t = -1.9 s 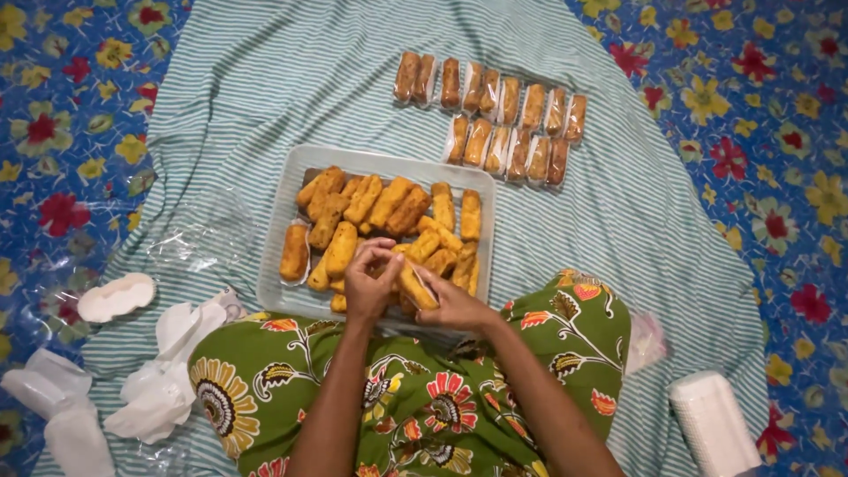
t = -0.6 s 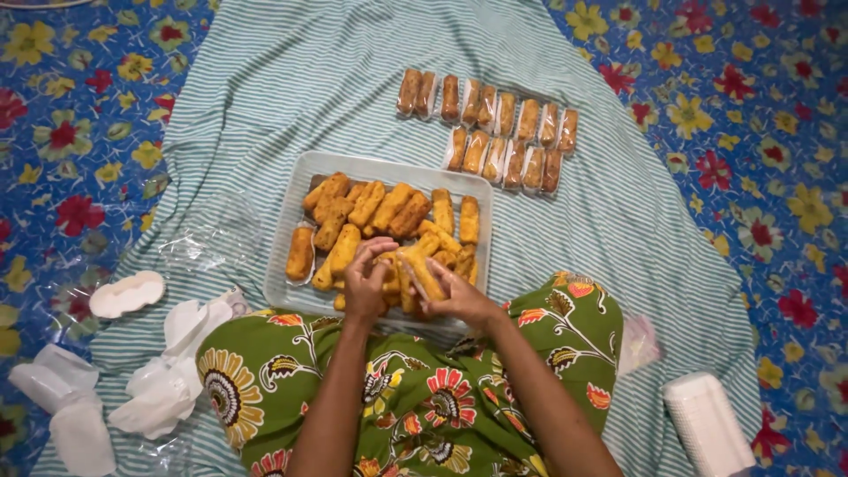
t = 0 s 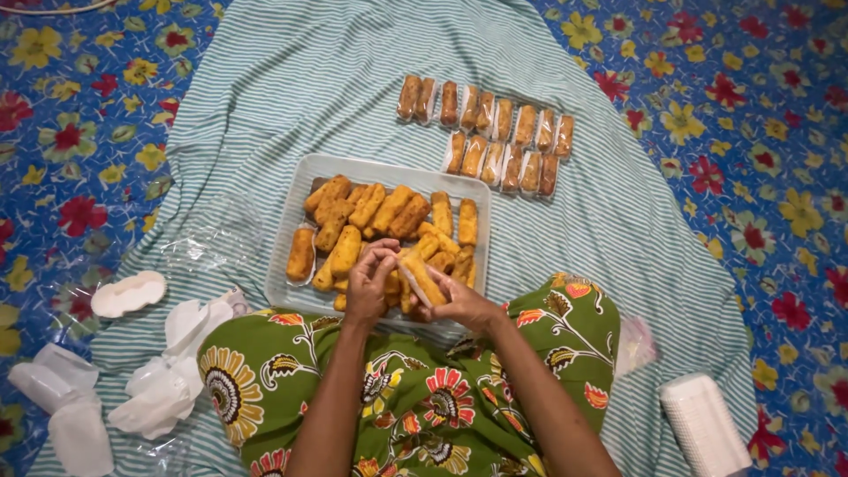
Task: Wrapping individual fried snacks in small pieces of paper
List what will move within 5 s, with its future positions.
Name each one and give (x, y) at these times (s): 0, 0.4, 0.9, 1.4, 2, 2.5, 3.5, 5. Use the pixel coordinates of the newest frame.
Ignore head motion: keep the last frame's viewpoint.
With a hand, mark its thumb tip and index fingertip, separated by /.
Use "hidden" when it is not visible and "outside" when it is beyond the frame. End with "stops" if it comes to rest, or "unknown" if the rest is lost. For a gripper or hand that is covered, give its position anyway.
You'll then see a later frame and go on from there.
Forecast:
right hand: (422, 319)/(409, 265) (425, 313)/(415, 263) (422, 314)/(410, 266) (423, 314)/(411, 265) (426, 322)/(414, 271) (426, 323)/(410, 273) (424, 324)/(401, 283) (428, 320)/(415, 270)

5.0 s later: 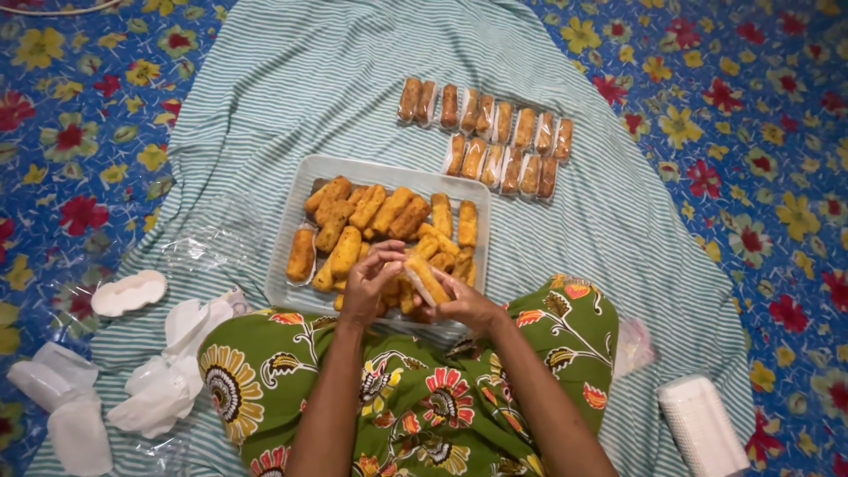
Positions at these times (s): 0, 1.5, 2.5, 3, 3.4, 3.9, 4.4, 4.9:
fried snack in paper liner and clear wrapper: (427, 282) (423, 274) (420, 277) (421, 273) (424, 259) (450, 246) (442, 253) (442, 256)
left hand: (399, 263)/(404, 257) (396, 252)/(398, 253) (391, 247)/(388, 249) (393, 248)/(396, 247) (388, 243)/(391, 238) (431, 274)/(423, 258) (444, 290)/(434, 266) (441, 288)/(430, 262)
right hand: (427, 319)/(415, 269) (424, 312)/(407, 265) (420, 319)/(421, 268) (422, 307)/(410, 261) (425, 285)/(419, 247) (445, 259)/(452, 233) (435, 274)/(452, 239) (440, 260)/(452, 231)

